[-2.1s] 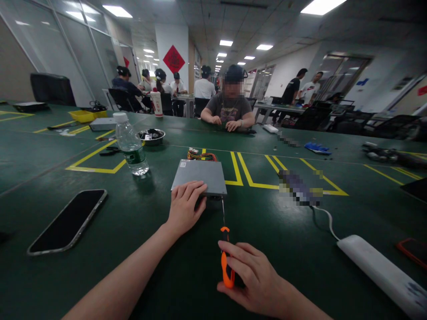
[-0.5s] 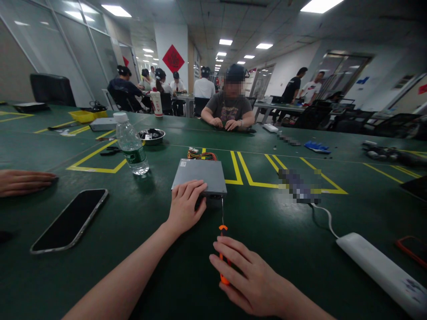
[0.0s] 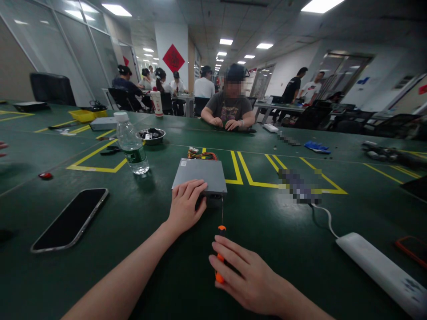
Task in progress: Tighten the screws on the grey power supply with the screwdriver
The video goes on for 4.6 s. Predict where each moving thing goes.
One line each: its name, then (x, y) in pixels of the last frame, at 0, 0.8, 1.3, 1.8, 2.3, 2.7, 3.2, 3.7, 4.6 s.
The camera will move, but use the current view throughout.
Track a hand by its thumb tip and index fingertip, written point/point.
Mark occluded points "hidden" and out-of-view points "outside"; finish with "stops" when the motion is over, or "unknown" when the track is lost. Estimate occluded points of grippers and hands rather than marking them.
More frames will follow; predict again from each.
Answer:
orange and black screwdriver: (222, 241) (222, 242) (226, 241) (219, 240) (219, 238) (214, 239) (211, 241) stops
right hand: (222, 278)/(212, 261) (224, 272)/(212, 263) (228, 267)/(219, 256) (225, 268)/(214, 256) (224, 267)/(213, 253) (221, 272)/(208, 261) (208, 291)/(208, 257) (213, 284)/(211, 253) (203, 289)/(203, 257)

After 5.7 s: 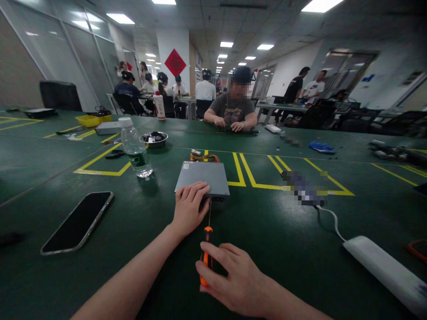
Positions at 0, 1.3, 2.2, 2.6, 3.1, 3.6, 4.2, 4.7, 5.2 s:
orange and black screwdriver: (208, 243) (208, 243) (212, 244) (215, 245) (216, 247) (215, 245) (213, 243) (228, 247) (232, 246)
right hand: (203, 284)/(199, 268) (206, 286)/(197, 265) (207, 285)/(208, 267) (216, 272)/(211, 259) (215, 253)/(216, 242) (219, 234)/(212, 240) (213, 231)/(205, 237) (231, 242)/(225, 243) (234, 243)/(228, 244)

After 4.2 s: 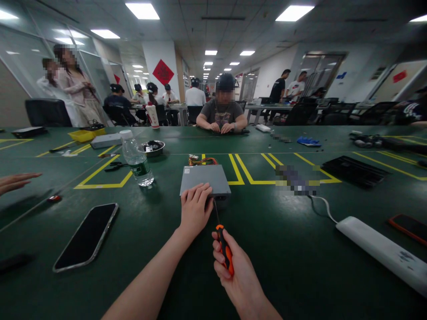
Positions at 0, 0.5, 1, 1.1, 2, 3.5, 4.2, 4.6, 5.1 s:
orange and black screwdriver: (222, 238) (236, 239) (239, 238) (240, 238) (239, 238) (235, 232) (238, 236) stops
right hand: (220, 227)/(214, 234) (239, 234)/(233, 237) (241, 234)/(236, 238) (242, 233)/(236, 237) (238, 232)/(236, 238) (230, 259)/(219, 250) (240, 285)/(236, 255) (241, 274)/(239, 254) (238, 279)/(237, 255)

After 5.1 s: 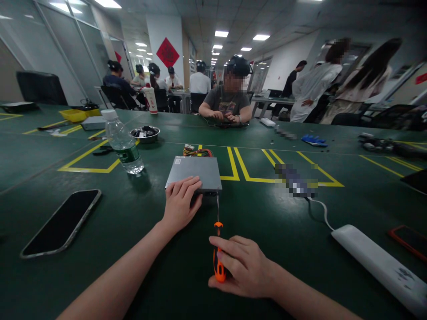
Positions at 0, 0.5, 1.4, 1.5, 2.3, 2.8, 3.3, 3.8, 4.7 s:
orange and black screwdriver: (220, 238) (218, 238) (217, 238) (219, 238) (217, 238) (221, 240) (213, 240) (208, 239) (205, 239)
right hand: (214, 287)/(218, 260) (212, 283)/(214, 261) (214, 279)/(213, 260) (215, 280)/(216, 260) (214, 280)/(215, 263) (217, 278)/(215, 258) (215, 285)/(214, 262) (206, 287)/(205, 259) (203, 286)/(205, 264)

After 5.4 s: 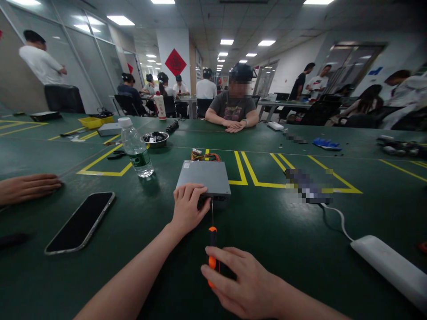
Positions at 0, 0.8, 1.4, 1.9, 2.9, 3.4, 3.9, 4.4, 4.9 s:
orange and black screwdriver: (213, 243) (212, 244) (212, 244) (213, 244) (217, 242) (217, 243) (240, 242) stops
right hand: (218, 286)/(207, 271) (212, 286)/(209, 271) (212, 286)/(204, 264) (213, 285)/(203, 260) (216, 285)/(210, 263) (217, 292)/(213, 260) (247, 282)/(241, 257) stops

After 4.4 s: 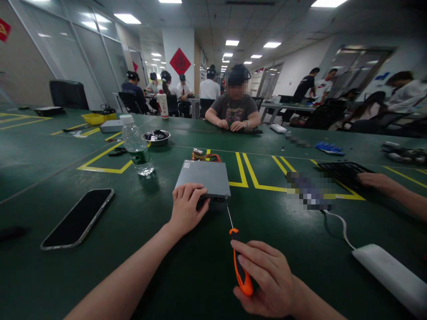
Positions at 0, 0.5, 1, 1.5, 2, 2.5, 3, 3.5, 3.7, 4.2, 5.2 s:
orange and black screwdriver: (237, 245) (237, 245) (237, 245) (236, 244) (228, 248) (225, 247) (223, 246) (226, 244) stops
right hand: (241, 286)/(238, 262) (242, 287)/(238, 264) (239, 287)/(236, 263) (240, 287)/(236, 263) (219, 292)/(224, 270) (222, 291)/(215, 264) (218, 289)/(213, 266) (223, 284)/(217, 267) (229, 282)/(227, 273) (228, 281)/(226, 273) (231, 274)/(227, 271)

